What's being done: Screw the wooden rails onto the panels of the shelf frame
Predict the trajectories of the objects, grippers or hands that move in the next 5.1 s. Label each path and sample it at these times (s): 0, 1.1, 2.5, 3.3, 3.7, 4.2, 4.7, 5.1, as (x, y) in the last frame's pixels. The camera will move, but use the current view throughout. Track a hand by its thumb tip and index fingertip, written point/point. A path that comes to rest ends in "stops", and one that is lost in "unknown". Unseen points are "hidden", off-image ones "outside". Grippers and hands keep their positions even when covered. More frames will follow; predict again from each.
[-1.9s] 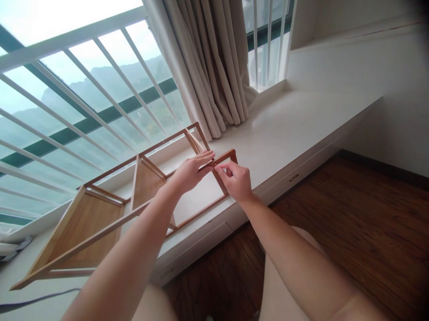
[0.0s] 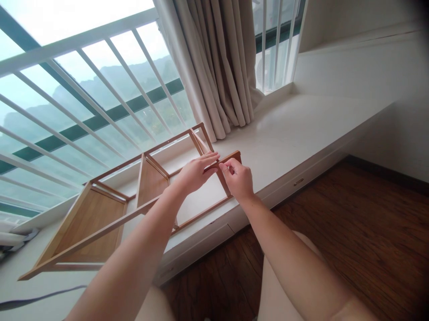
small silver hex key: (221, 164) (222, 166) (221, 164) (222, 174) (222, 179) (230, 179) (227, 176) (227, 176)
left hand: (219, 169)/(222, 157) (220, 170)/(222, 157) (220, 170)/(223, 158) (225, 188)/(224, 188) (220, 174)/(221, 177) (226, 171)/(230, 172) stops
right hand: (220, 165)/(223, 171) (222, 167)/(224, 167) (223, 165)/(223, 171) (216, 188)/(227, 162) (226, 186)/(226, 176) (234, 181)/(234, 184) (230, 182)/(231, 181) (231, 181)/(232, 181)

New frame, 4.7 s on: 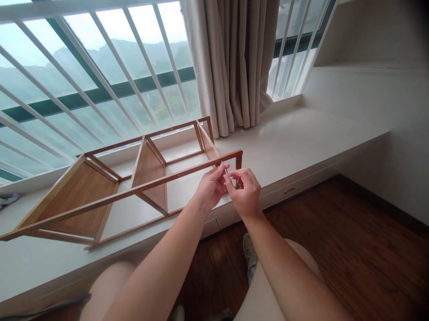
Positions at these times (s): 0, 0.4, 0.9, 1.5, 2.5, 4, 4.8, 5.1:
right hand: (228, 177)/(229, 176) (230, 176)/(230, 176) (230, 176)/(230, 176) (228, 174)/(229, 176) (226, 174)/(227, 177) (227, 173)/(224, 186) (230, 173)/(234, 170) (230, 173)/(231, 174)

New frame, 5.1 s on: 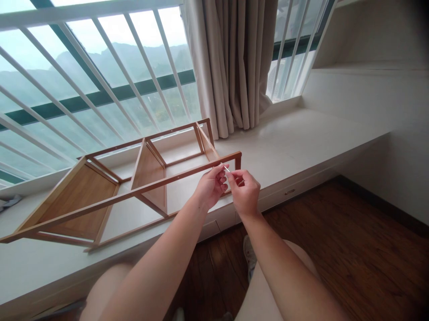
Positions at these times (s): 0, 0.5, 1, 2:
right hand: (229, 175)/(230, 176) (225, 175)/(224, 183) (230, 173)/(234, 171) (228, 174)/(229, 174)

